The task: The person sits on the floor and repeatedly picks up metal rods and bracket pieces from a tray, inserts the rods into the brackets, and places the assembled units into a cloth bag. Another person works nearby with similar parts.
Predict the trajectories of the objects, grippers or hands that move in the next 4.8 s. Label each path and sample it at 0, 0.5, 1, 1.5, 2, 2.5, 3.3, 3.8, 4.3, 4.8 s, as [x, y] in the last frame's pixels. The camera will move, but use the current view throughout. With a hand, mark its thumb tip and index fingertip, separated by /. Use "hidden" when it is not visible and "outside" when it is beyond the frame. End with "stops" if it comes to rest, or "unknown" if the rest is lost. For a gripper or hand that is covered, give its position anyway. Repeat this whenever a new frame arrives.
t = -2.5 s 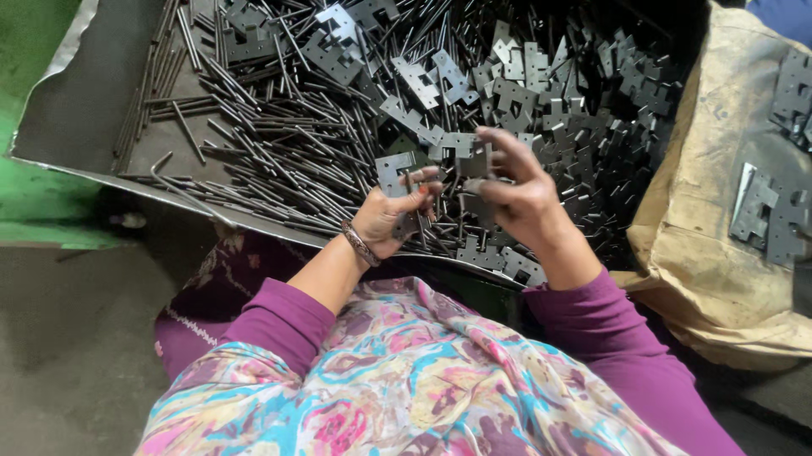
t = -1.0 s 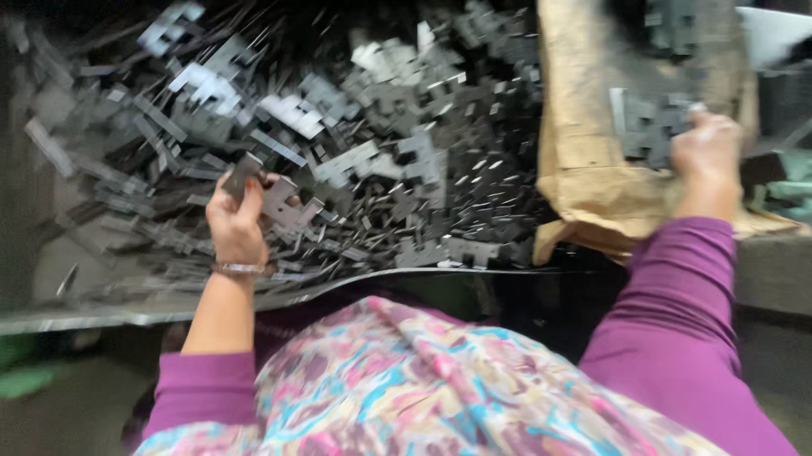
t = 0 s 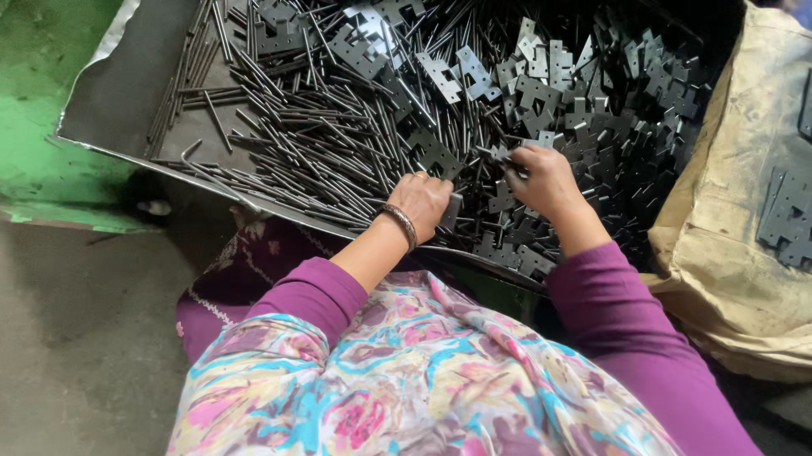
gray metal hinge leaf: [449, 210] [433, 192] [438, 228] [430, 198] [663, 163] [759, 200] stops
gray metal hinge leaf: [502, 156] [609, 172] [579, 187] [504, 175] [693, 168] [789, 209] stops
gray metal hinge leaf: hidden hidden hidden hidden hidden [469, 183] [431, 191] [394, 145] [446, 205] [449, 203]
gray metal hinge leaf: hidden hidden hidden hidden hidden hidden [538, 185] [522, 188] [486, 196] [460, 210]
steel hinge pin: hidden hidden hidden hidden hidden hidden hidden [412, 165] [472, 213] hidden
left hand: [429, 214]/[440, 196] [436, 204]/[442, 189] [429, 221]/[439, 218] [422, 169]/[448, 167] [444, 181]/[468, 161] [466, 190]/[454, 178] [425, 191]/[427, 186] [401, 123]/[411, 129] [447, 160]/[463, 168] [422, 158]/[477, 177]
right hand: [506, 171]/[507, 156] [625, 157]/[624, 144] [590, 160]/[586, 156] [493, 202]/[500, 157] [680, 187]/[691, 153] [592, 178]/[604, 152] [556, 194]/[554, 179] [543, 168]/[536, 154] [506, 210]/[489, 177] [469, 238]/[451, 210]

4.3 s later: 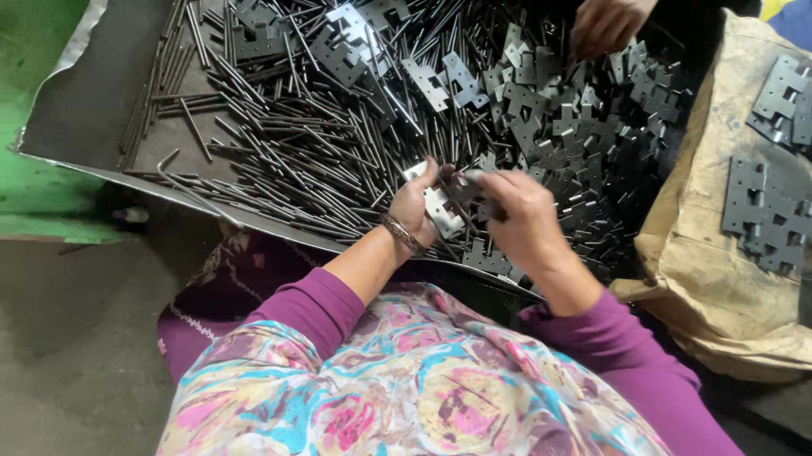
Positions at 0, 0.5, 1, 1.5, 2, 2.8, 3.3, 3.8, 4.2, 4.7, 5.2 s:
gray metal hinge leaf: [434, 203] [436, 200] [491, 178] [535, 187] [635, 183] [639, 179] [703, 164] [806, 209] hidden hidden hidden
gray metal hinge leaf: [472, 193] [447, 206] [509, 176] [555, 189] [657, 189] [656, 183] [713, 170] outside hidden hidden hidden
gray metal hinge leaf: hidden hidden hidden hidden [448, 211] [353, 148] [390, 171] [415, 200] [427, 191] [331, 170] [392, 205]
gray metal hinge leaf: hidden hidden hidden hidden hidden hidden hidden hidden hidden [523, 173] [408, 185]
steel hinge pin: hidden hidden hidden hidden hidden hidden hidden hidden hidden [341, 152] [397, 186]
left hand: [433, 157]/[449, 165] [408, 156]/[463, 173] [453, 171]/[462, 143] [387, 113]/[396, 112] [421, 186]/[437, 187] [355, 164]/[360, 155] [398, 179]/[403, 163] [408, 212]/[404, 202] [419, 192]/[425, 183] [331, 148]/[339, 147] [353, 167]/[398, 168]
right hand: [493, 206]/[474, 173] [456, 235]/[438, 207] [504, 196]/[510, 156] [555, 203]/[558, 170] [655, 202]/[661, 167] [640, 203]/[663, 168] [712, 201]/[718, 174] outside [732, 175]/[731, 156] [509, 192]/[547, 147] [424, 199]/[411, 162]

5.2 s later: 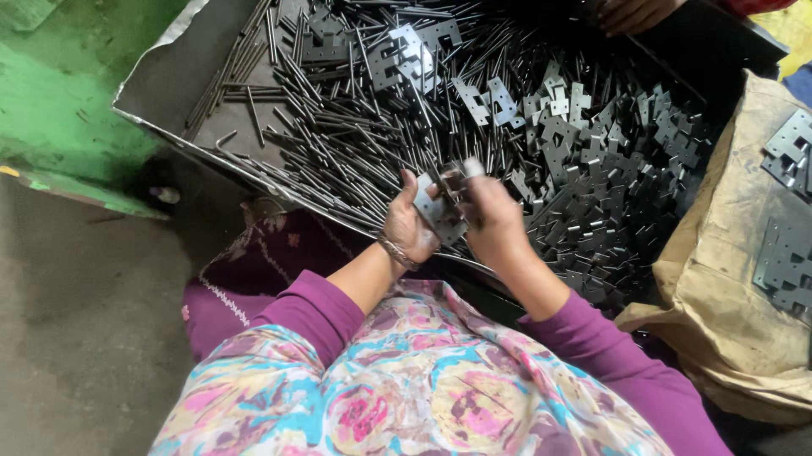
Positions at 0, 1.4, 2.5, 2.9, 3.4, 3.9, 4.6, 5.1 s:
U-shaped bent metal rod: [249, 170] hidden hidden [207, 128] [313, 36] [334, 21] [447, 144] [457, 166]
gray metal hinge leaf: [436, 210] [776, 204] hidden hidden hidden hidden hidden hidden
gray metal hinge leaf: [457, 193] [791, 208] hidden hidden hidden hidden hidden hidden
left hand: [404, 169]/[447, 176] [412, 198]/[407, 178] [230, 240]/[232, 235] [237, 231]/[236, 231] [255, 126]/[233, 110] [312, 127]/[301, 103] [316, 135]/[301, 112] [316, 136]/[303, 116]
right hand: [469, 208]/[464, 171] [750, 224]/[764, 198] [254, 171]/[215, 150] [246, 171]/[216, 130] [317, 92]/[332, 42] [336, 60]/[352, 11] [473, 178]/[475, 120] [501, 206]/[502, 157]

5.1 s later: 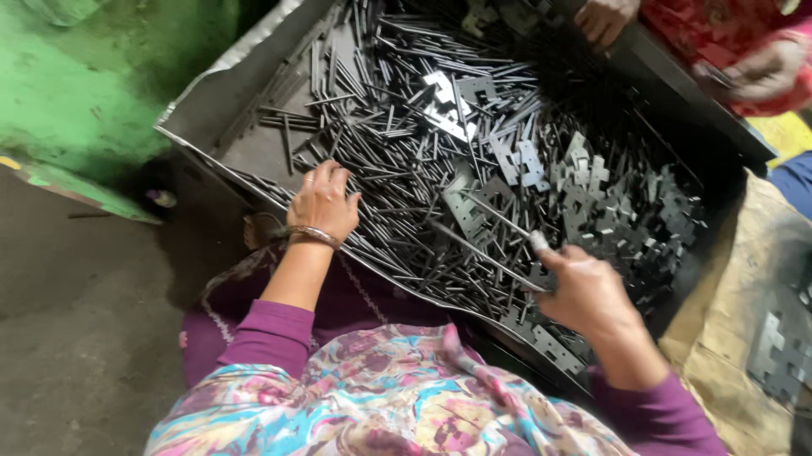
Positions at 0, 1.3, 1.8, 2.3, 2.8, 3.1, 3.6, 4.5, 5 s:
U-shaped bent metal rod: [495, 243] [511, 255] [554, 235] [455, 113] [521, 221] [550, 217] [404, 159] stops
gray metal hinge leaf: hidden hidden hidden hidden hidden hidden hidden [465, 217] [406, 218]
gray metal hinge leaf: hidden hidden hidden hidden hidden hidden hidden [534, 244] [606, 265]
left hand: [358, 195]/[347, 173] [363, 193]/[353, 175] [425, 246]/[426, 203] [414, 247]/[406, 224] [403, 257]/[406, 234] [402, 259]/[406, 244] [430, 253]/[442, 242] [439, 214]/[432, 204] [393, 178]/[402, 174]
right hand: [541, 296]/[547, 246] [527, 307]/[548, 260] [566, 296]/[600, 250] [461, 147]/[489, 109] [564, 281]/[568, 226] [563, 280]/[581, 249] [524, 230]/[534, 201] [536, 291]/[531, 264] [592, 256]/[592, 226]

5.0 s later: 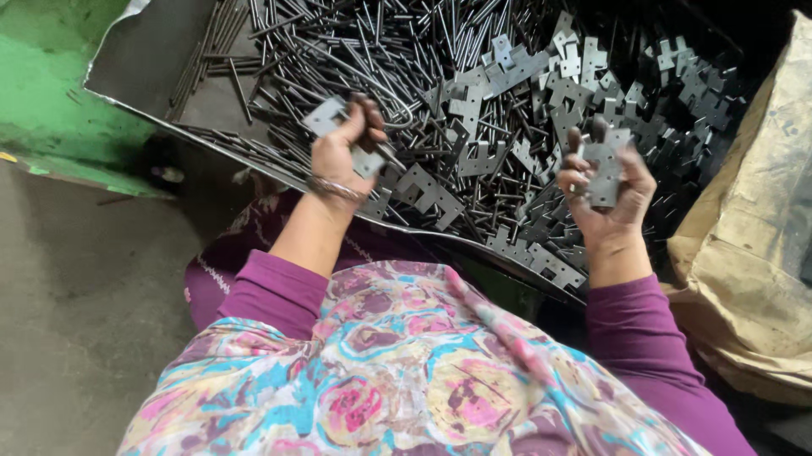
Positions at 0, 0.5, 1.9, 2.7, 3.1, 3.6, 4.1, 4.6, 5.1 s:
gray metal hinge leaf: [345, 137] [486, 170] [797, 216] stops
gray metal hinge leaf: [604, 165] [505, 168] [802, 218] [802, 218] [802, 218] [802, 218] hidden hidden hidden
gray metal hinge leaf: [429, 196] hidden [381, 100] [363, 132] [508, 179] outside outside stops
gray metal hinge leaf: hidden hidden [535, 152] [576, 156] [530, 180] outside outside hidden hidden
gray metal hinge leaf: hidden hidden hidden hidden hidden [451, 136] [455, 134] [452, 157] [421, 167]
gray metal hinge leaf: hidden hidden hidden hidden hidden hidden [573, 99] [573, 107] [551, 152]
steel hinge pin: [378, 149] [488, 166] hidden hidden hidden hidden hidden hidden hidden
left hand: [359, 107]/[368, 100] [491, 186]/[487, 148] [394, 124]/[402, 67] [364, 92]/[377, 84] [489, 187]/[493, 159] [408, 196]/[421, 178] [439, 130]/[431, 118] [444, 165]/[452, 156] [439, 147]/[453, 137]
right hand: [590, 158]/[590, 125] [519, 205]/[516, 161] [526, 159]/[529, 142] [573, 153]/[580, 115] [533, 199]/[530, 158] outside [556, 127]/[585, 93] [576, 111]/[577, 103] [553, 159]/[564, 114]

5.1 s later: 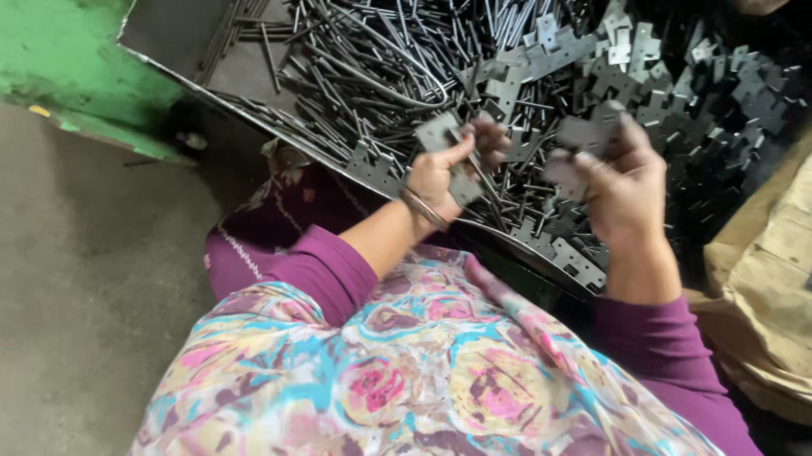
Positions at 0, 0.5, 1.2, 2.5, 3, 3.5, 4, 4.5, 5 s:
gray metal hinge leaf: [448, 157] [722, 138] outside outside outside hidden hidden hidden hidden
gray metal hinge leaf: [584, 149] [743, 141] outside hidden hidden hidden hidden hidden hidden
gray metal hinge leaf: [376, 170] [400, 176] [490, 179] [347, 112] [529, 206] outside outside hidden hidden
gray metal hinge leaf: hidden hidden hidden [637, 170] [552, 200] outside outside hidden hidden
gray metal hinge leaf: [518, 145] [518, 145] [518, 145] [518, 145] [518, 145] [526, 149] [529, 135] [449, 55] [475, 144]
gray metal hinge leaf: hidden hidden hidden hidden hidden hidden hidden [568, 212] [573, 188]
left hand: [466, 138]/[482, 129] [406, 173]/[379, 143] [476, 193]/[473, 181] [338, 76]/[348, 79] [501, 154]/[544, 169] [514, 177]/[531, 156] [522, 156]/[520, 151] [463, 99]/[485, 40] [466, 173]/[459, 159]
right hand: [584, 157]/[600, 111] [712, 188]/[733, 148] [764, 184]/[757, 172] [649, 180]/[646, 173] [543, 214]/[530, 189] outside [699, 201]/[706, 183] [573, 226]/[575, 198] [580, 192]/[581, 164]

